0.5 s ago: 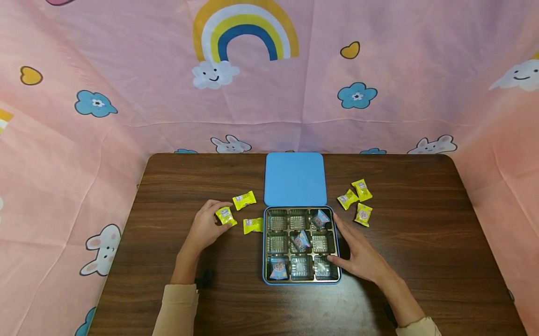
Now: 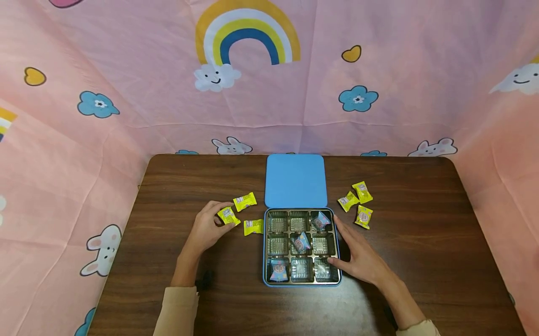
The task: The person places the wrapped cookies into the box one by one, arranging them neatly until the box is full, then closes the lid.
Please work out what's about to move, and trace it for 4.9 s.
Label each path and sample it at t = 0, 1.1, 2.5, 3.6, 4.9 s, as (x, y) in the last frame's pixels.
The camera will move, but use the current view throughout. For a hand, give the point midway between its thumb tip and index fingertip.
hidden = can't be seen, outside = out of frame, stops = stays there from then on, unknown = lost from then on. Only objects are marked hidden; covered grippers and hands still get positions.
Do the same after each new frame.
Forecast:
yellow wrapped cookie: (228, 216) (237, 211) (269, 211) (277, 223) (277, 223)
left hand: (226, 215) (232, 210) (266, 211) (274, 215) (250, 205)

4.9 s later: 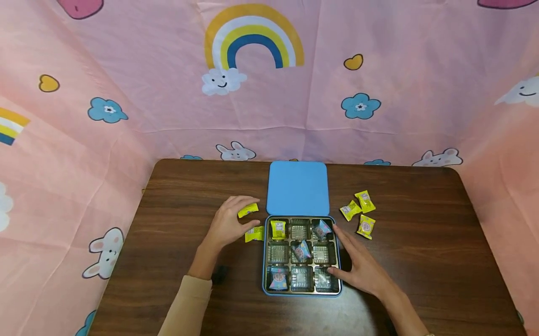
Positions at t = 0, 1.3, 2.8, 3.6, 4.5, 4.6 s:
yellow wrapped cookie: (248, 209) (246, 207) (248, 207) (257, 204) (278, 210) (279, 211)
left hand: (251, 211) (240, 206) (241, 207) (250, 206) (270, 211) (271, 212)

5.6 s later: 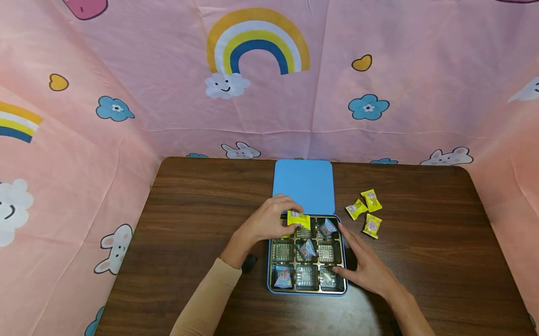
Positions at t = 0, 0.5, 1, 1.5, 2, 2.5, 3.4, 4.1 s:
yellow wrapped cookie: (299, 219) (301, 224) (302, 229) stops
left hand: (292, 219) (295, 223) (294, 223) (282, 215) (277, 215) (264, 213) (253, 220) (252, 232)

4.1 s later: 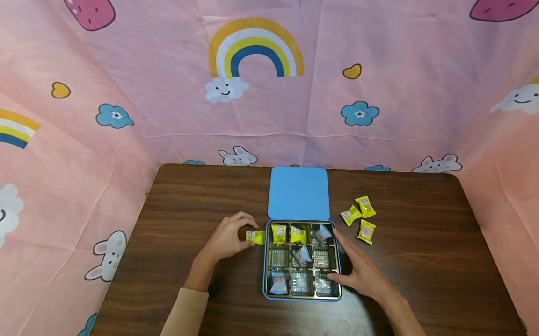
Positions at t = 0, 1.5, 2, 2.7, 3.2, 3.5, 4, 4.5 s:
yellow wrapped cookie: (255, 237) (254, 235) (252, 232) (254, 229) (259, 231) (261, 235) (267, 241) (272, 245)
left hand: (248, 237) (250, 236) (245, 232) (246, 228) (250, 230) (253, 235) (258, 241) (263, 244)

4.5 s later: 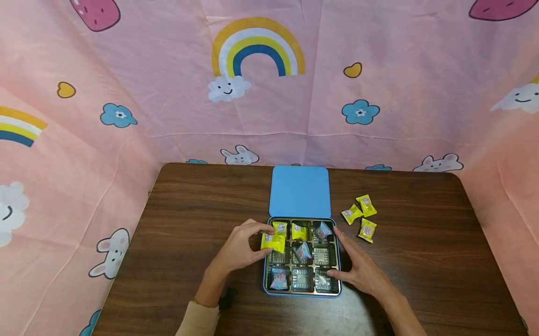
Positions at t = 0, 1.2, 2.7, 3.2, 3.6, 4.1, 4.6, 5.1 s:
yellow wrapped cookie: (273, 242) (278, 254) stops
right hand: (321, 248) (321, 249) (328, 249) (341, 241) (348, 240) (352, 235) (355, 232) (354, 230)

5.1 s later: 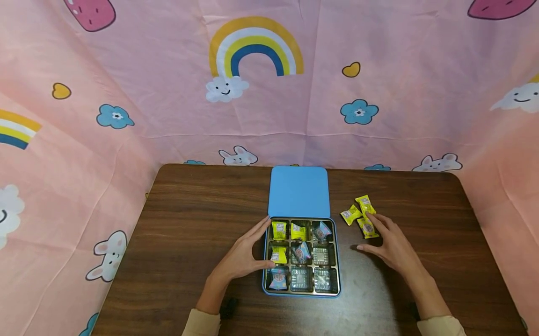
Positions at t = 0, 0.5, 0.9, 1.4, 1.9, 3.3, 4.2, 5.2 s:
yellow wrapped cookie: (367, 228) (368, 228) (367, 229) (365, 228) (365, 228) (353, 238) (340, 247) (327, 254)
right hand: (353, 230) (355, 228) (355, 231) (355, 231) (355, 232) (342, 242) (329, 250) (318, 257)

